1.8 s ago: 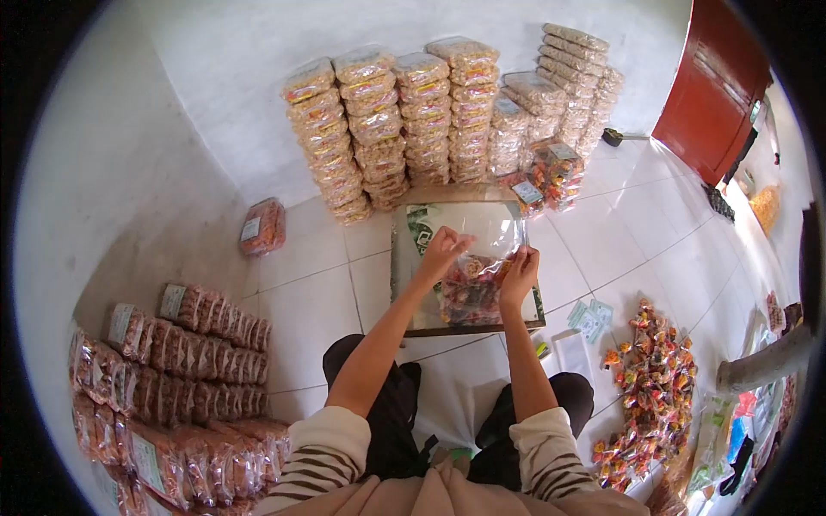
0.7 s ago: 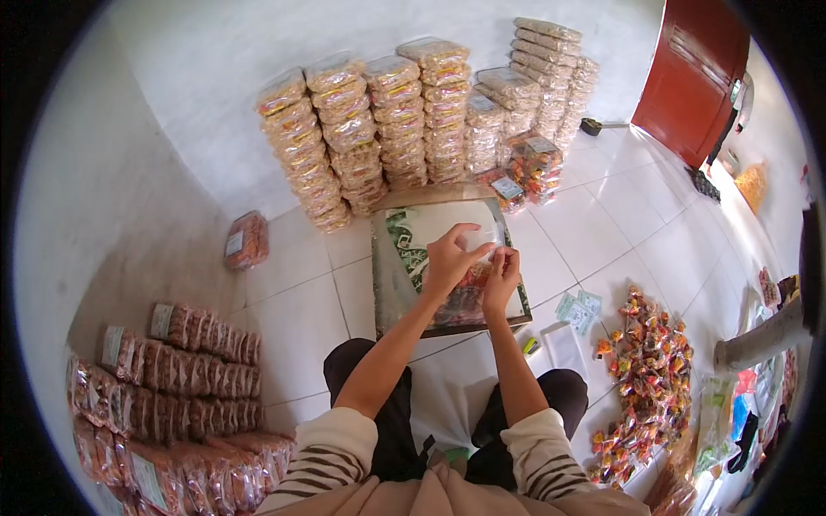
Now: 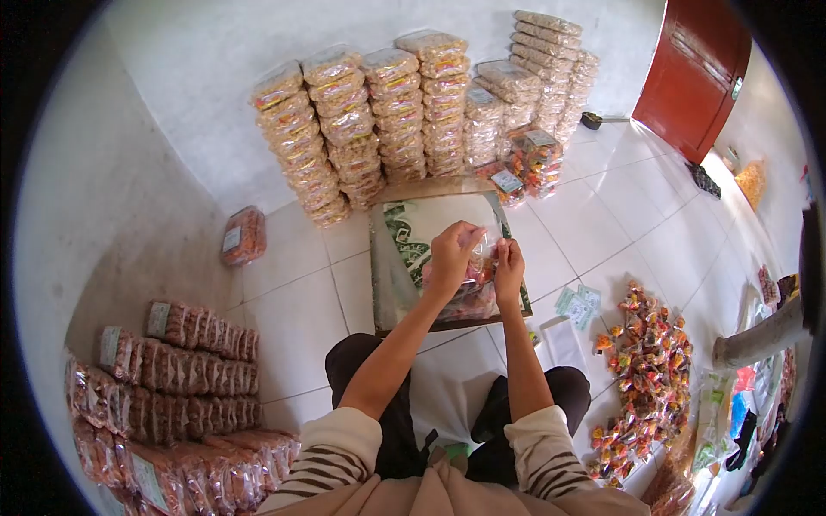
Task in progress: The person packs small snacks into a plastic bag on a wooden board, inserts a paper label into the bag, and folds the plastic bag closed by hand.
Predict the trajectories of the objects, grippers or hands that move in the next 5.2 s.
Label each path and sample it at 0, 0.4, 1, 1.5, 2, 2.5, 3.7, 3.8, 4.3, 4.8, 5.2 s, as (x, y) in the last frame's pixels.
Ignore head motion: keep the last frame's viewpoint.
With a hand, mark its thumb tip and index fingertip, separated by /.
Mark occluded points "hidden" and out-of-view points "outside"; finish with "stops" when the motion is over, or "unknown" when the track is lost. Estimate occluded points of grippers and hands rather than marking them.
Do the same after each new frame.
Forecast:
left hand: (483, 233)/(475, 234) (476, 228)/(468, 234) (478, 233)/(468, 231) (475, 231)/(465, 233) (474, 225)/(464, 228) (464, 271)/(448, 238) (458, 262)/(458, 248) (462, 261)/(461, 250) (463, 263)/(454, 250) (461, 267)/(456, 251) (462, 271)/(458, 256)
right hand: (503, 240)/(494, 251) (483, 237)/(483, 252) (469, 254)/(466, 249) (481, 250)/(480, 249) (473, 268)/(479, 253) (470, 264)/(478, 259) (498, 237)/(490, 249) (494, 235)/(491, 252) (485, 237)/(486, 238) (475, 276)/(499, 251) (475, 274)/(482, 255)

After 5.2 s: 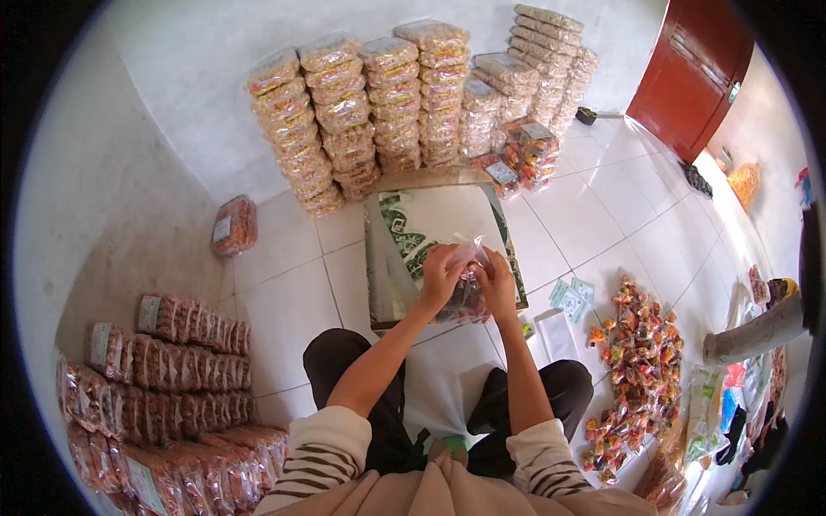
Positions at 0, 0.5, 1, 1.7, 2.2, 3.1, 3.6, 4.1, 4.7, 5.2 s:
clear plastic bag of small snacks: (465, 286) (463, 287) (462, 288) (463, 286) (459, 279) (447, 278) (446, 280) (447, 282) (445, 279) (440, 278)
left hand: (462, 263)/(459, 247) (464, 259)/(461, 246) (478, 253)/(462, 230) (461, 252)/(460, 249) (464, 240)/(464, 236) (390, 224)/(379, 219) (434, 262)/(423, 248) (434, 255)/(432, 247) (430, 264)/(417, 249) (450, 267)/(427, 243)
right hand: (475, 265)/(483, 246) (478, 260)/(481, 253) (482, 257)/(482, 256) (490, 262)/(491, 253) (470, 251)/(474, 239) (461, 253)/(458, 246) (461, 252)/(465, 248) (456, 251)/(456, 246) stops

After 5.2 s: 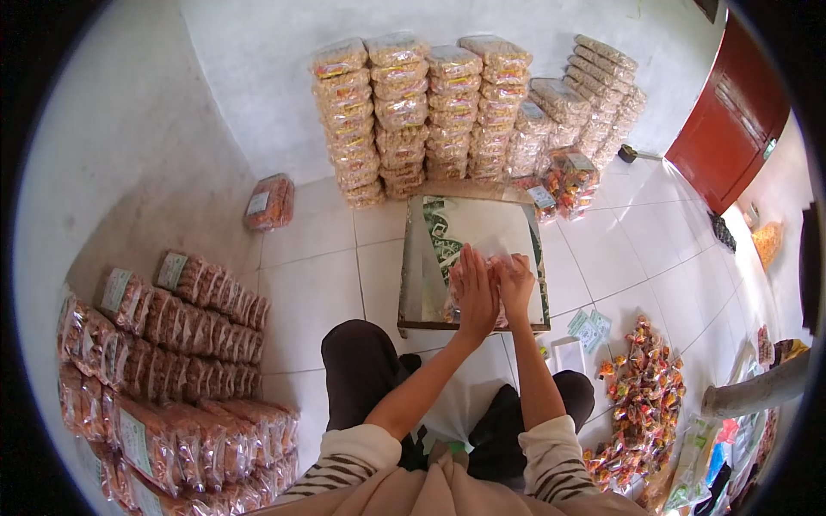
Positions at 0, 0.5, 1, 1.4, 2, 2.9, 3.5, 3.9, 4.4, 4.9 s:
clear plastic bag of small snacks: (480, 286) (481, 288) (485, 288) (484, 288) (486, 281) (486, 269) (477, 256) (475, 269) (475, 272) (487, 262)
left hand: (492, 278)/(474, 251) (494, 269)/(483, 249) (495, 272)/(483, 249) (494, 269)/(486, 252) (492, 254)/(489, 250) (484, 243)/(479, 240) (475, 236)/(470, 234) (483, 256)/(469, 238) (487, 262)/(476, 248) (490, 249)/(471, 252)
right hand: (497, 261)/(499, 259) (498, 255)/(502, 262) (502, 250)/(502, 253) (507, 249)/(504, 255) (499, 234)/(496, 237) (497, 225)/(501, 230) (478, 220)/(483, 221) (492, 231)/(493, 232) (490, 229)/(490, 234) (504, 254)/(507, 242)

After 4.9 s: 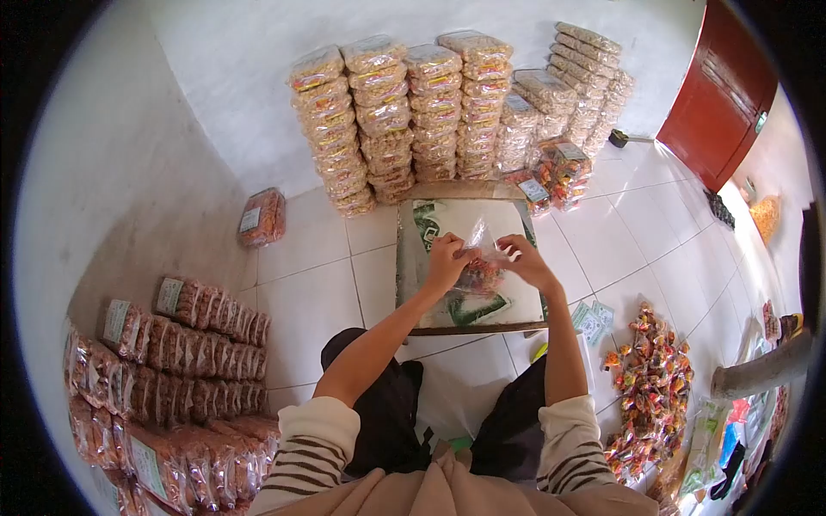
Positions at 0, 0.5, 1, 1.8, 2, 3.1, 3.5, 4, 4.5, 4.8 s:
left hand: (480, 253)/(462, 256) (476, 251)/(461, 256) (481, 255)/(469, 249) (476, 260)/(458, 247) (474, 248)/(458, 234) (482, 220)/(478, 217) (491, 211)/(485, 204) (518, 218)/(511, 211) (526, 214)/(519, 207) (514, 220)/(510, 203)
right hand: (495, 256)/(497, 244) (496, 240)/(494, 238) (489, 246)/(494, 231) (494, 262)/(506, 247) (494, 257)/(509, 244) (511, 246)/(522, 232) (516, 235)/(519, 230) (527, 235)/(526, 231) (516, 234)/(513, 227) (510, 230)/(508, 227)

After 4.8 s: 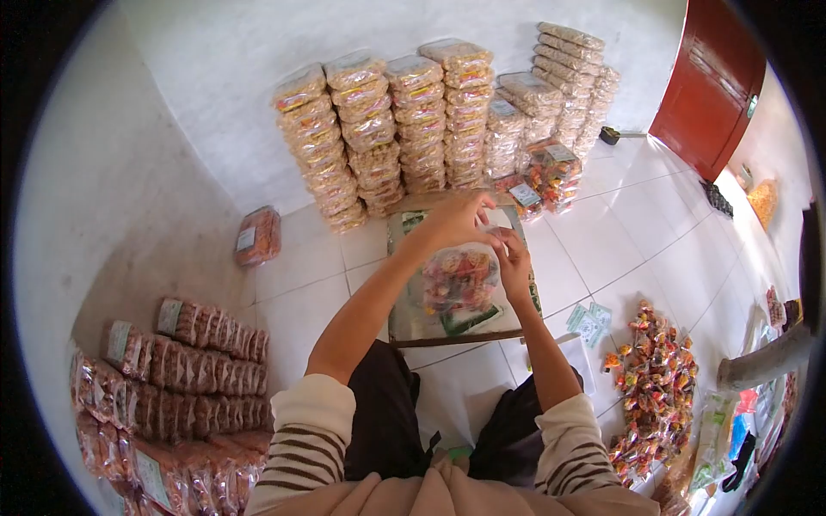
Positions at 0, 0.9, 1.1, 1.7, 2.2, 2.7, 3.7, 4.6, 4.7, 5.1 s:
left hand: (493, 229)/(489, 212) (494, 229)/(493, 220) (448, 220)/(428, 213) (467, 277)/(464, 249) (464, 266)/(459, 255) (469, 244)/(459, 233) (458, 259)/(450, 244) (486, 250)/(479, 249) (488, 251)/(482, 249) (478, 243)/(471, 247)
right hand: (492, 239)/(491, 236) (493, 244)/(492, 240) (492, 244)/(491, 241) (482, 262)/(494, 236) (481, 255)/(482, 243) (483, 243)/(485, 236) (490, 232)/(491, 236) (498, 263)/(503, 235) (495, 264)/(496, 247) (501, 242)/(495, 258)

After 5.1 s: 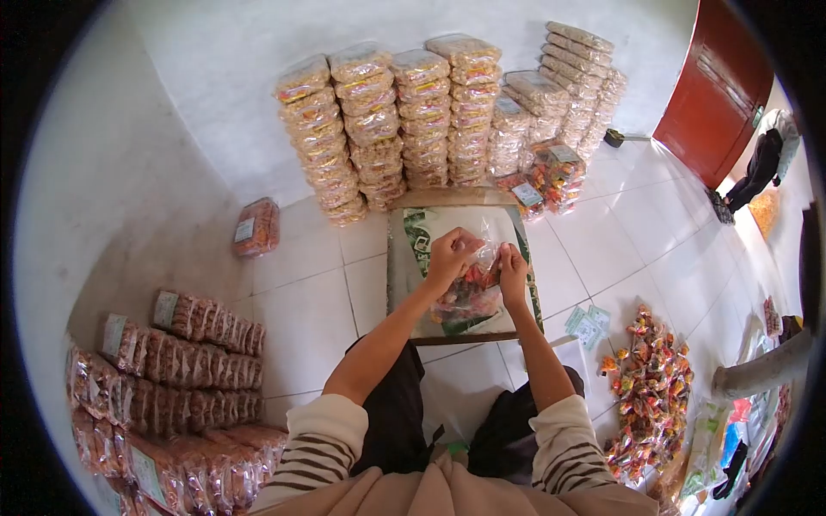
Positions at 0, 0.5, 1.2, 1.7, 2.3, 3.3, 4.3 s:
left hand: (482, 245)/(475, 248) (493, 250)/(482, 241) (481, 241)/(472, 233) (471, 231)/(463, 226) (400, 209)/(390, 213) (474, 274)/(454, 243) (465, 259)/(450, 239)
right hand: (504, 243)/(498, 260) (490, 245)/(491, 246) (492, 251)/(485, 247) (486, 261)/(490, 254) (470, 259)/(472, 256) (472, 252)/(474, 254) (489, 231)/(488, 233)

